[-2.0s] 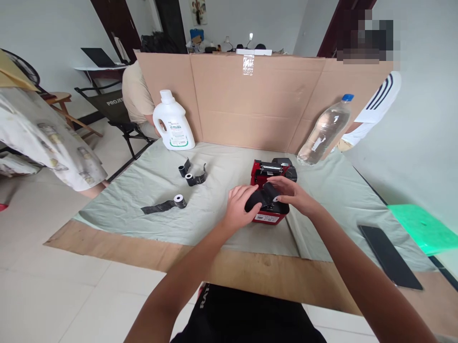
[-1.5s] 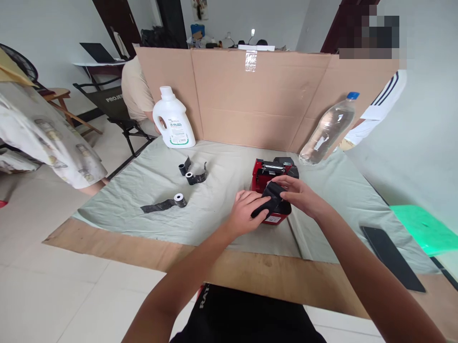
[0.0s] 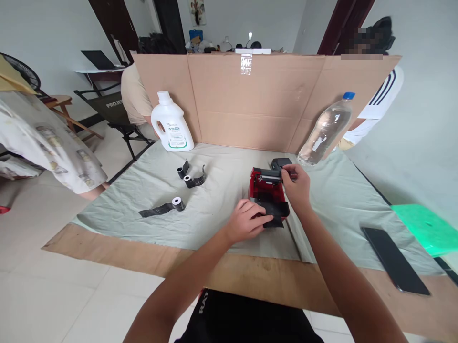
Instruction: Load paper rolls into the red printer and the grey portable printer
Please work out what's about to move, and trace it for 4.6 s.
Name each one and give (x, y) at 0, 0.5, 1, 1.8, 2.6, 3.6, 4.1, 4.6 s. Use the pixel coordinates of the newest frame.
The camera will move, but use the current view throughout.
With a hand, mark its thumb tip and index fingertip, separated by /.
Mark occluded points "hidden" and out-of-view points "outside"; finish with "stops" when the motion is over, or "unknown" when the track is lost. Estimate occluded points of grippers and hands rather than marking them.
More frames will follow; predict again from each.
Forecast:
left hand: (262, 220)/(272, 218) (264, 224)/(272, 220) (254, 203)/(257, 195) (254, 198)/(257, 194) (254, 196)/(251, 181) (266, 203)/(266, 189) (261, 205)/(266, 189) (261, 209)/(251, 183)
right hand: (284, 170)/(281, 170) (285, 195)/(287, 183) (284, 196)/(286, 186) (284, 197)/(283, 189) (284, 198)/(282, 191) (287, 198)/(282, 192) (288, 200)/(283, 193) unknown

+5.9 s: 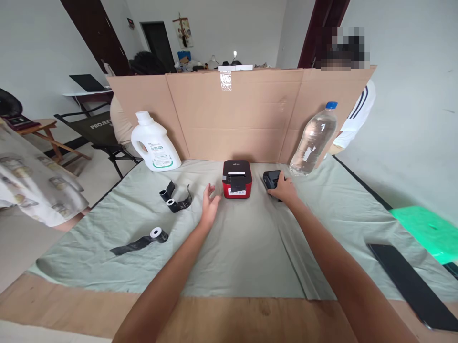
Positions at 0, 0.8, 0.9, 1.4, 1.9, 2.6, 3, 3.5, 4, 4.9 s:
grey portable printer: (273, 181) (266, 247) (267, 247) (267, 245) (267, 244) (266, 242) (266, 244) (267, 244) (267, 244) (266, 235)
left hand: (219, 196)/(212, 183) (251, 242)/(252, 235) (252, 244)/(253, 238) (248, 244)/(253, 243) (251, 239)/(253, 246) (255, 242)/(252, 248) (253, 236)/(249, 238) (251, 229)/(248, 235) (254, 231)/(252, 230) (252, 217)/(249, 224)
right hand: (268, 190)/(283, 171) (261, 258)/(284, 230) (260, 257)/(284, 230) (259, 257)/(284, 230) (258, 257)/(283, 229) (258, 257)/(283, 229) (258, 258)/(284, 230) (259, 257)/(283, 229) (258, 257)/(284, 229) (271, 237)/(268, 226)

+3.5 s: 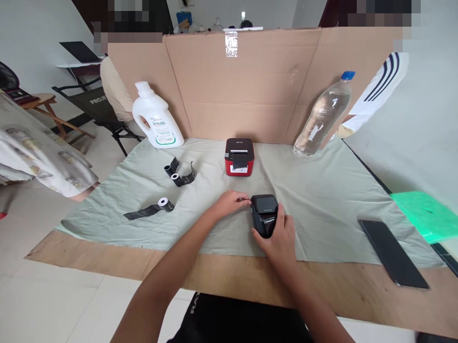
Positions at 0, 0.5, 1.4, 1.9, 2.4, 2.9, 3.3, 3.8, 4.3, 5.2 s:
grey portable printer: (264, 214) (264, 214) (264, 207) (264, 211) (266, 212) (264, 203) (263, 204) (264, 206) (266, 202) (267, 202)
black paper roll: hidden hidden (264, 202) (264, 201) (229, 178) (163, 184) (169, 189) stops
black paper roll: (165, 204) (165, 204) (165, 204) (165, 204) (165, 204) (165, 204) (165, 204) (168, 202) (262, 214) (264, 199)
left hand: (251, 202)/(248, 208) (253, 204)/(251, 203) (252, 192)/(249, 198) (254, 194)/(250, 198) (253, 194)/(250, 197) (252, 196)/(250, 197) (252, 195)/(249, 197) (252, 195)/(249, 197) (253, 193)/(254, 189) (268, 228)/(272, 217)
right hand: (256, 226)/(281, 203) (256, 226)/(282, 203) (269, 209)/(267, 200) (270, 204)/(264, 199) (227, 181)/(227, 172) (161, 186)/(159, 184) (168, 193)/(164, 184) (167, 207)/(166, 201) (266, 208)/(255, 199) (266, 200)/(260, 195)

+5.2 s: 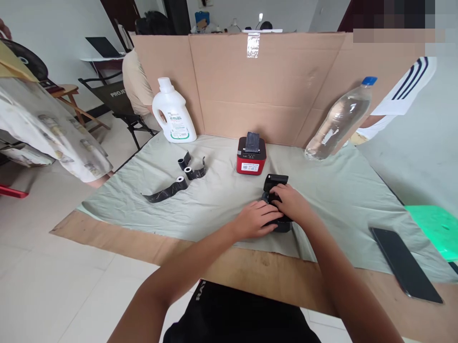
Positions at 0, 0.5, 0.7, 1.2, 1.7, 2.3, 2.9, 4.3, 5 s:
red and black printer: (250, 156) (250, 156) (250, 156) (250, 156) (250, 156) (250, 156) (250, 156) (252, 156) (264, 193)
grey portable printer: (277, 202) (277, 202) (276, 201) (276, 204) (276, 212) (276, 213) (289, 179) (293, 162) (293, 162)
left hand: (277, 227)/(282, 216) (278, 224)/(282, 223) (277, 228)/(283, 228) (276, 234)/(283, 235) (276, 236)/(282, 236) (277, 237)/(282, 235) (283, 253)/(290, 234) (249, 161)/(240, 149) (255, 217)/(247, 189)
right hand: (276, 200)/(270, 195) (280, 186)/(277, 189) (278, 188)/(278, 175) (277, 198)/(277, 177) (281, 205)/(283, 204) (275, 202)/(275, 191) (282, 181)/(293, 166) (253, 167)/(260, 147) (261, 218)/(280, 185)

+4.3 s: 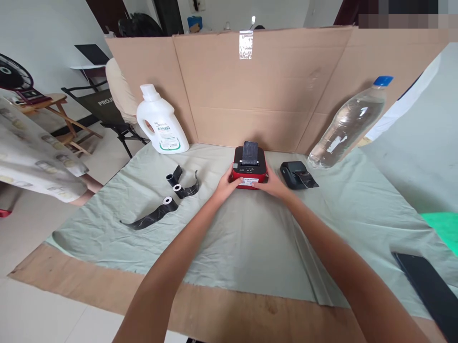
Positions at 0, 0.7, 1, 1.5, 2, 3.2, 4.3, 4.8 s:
red and black printer: (250, 169) (267, 219) (267, 219) (268, 218) (268, 219) (268, 212) (260, 216) (260, 216)
black paper roll: hidden hidden hidden hidden hidden (266, 226) (224, 198) (183, 214)
left hand: (246, 176)/(236, 160) (256, 247)/(245, 211) (255, 245)/(245, 212) (251, 243)/(250, 230) (255, 243)/(250, 229) (261, 267)/(272, 251) (230, 213)/(234, 206) (238, 213)/(236, 204)
right hand: (251, 183)/(258, 158) (263, 252)/(285, 209) (264, 250)/(290, 208) (273, 245)/(288, 211) (273, 244)/(285, 210) (300, 190)/(301, 174) (220, 209)/(220, 192) (182, 220)/(178, 218)

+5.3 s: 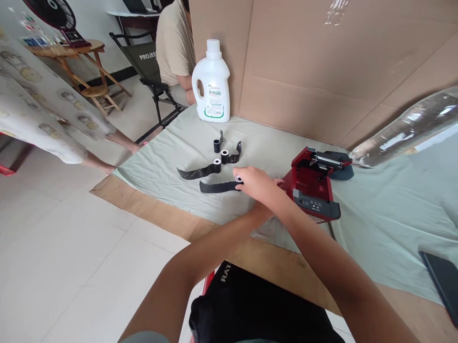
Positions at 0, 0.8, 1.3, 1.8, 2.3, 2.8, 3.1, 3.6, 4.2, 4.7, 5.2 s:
black paper roll: (216, 166) (216, 165) (288, 178) (313, 186) (315, 193) hidden hidden hidden hidden hidden hidden
right hand: (239, 185)/(239, 182) (220, 166)/(214, 164) (293, 174)/(281, 155) (316, 184)/(303, 177) (335, 173)/(327, 172) (345, 194)/(333, 180) (338, 213)/(328, 195) (341, 208)/(335, 192) (333, 199)/(334, 179) (334, 217)/(334, 197) (317, 206)/(329, 182)

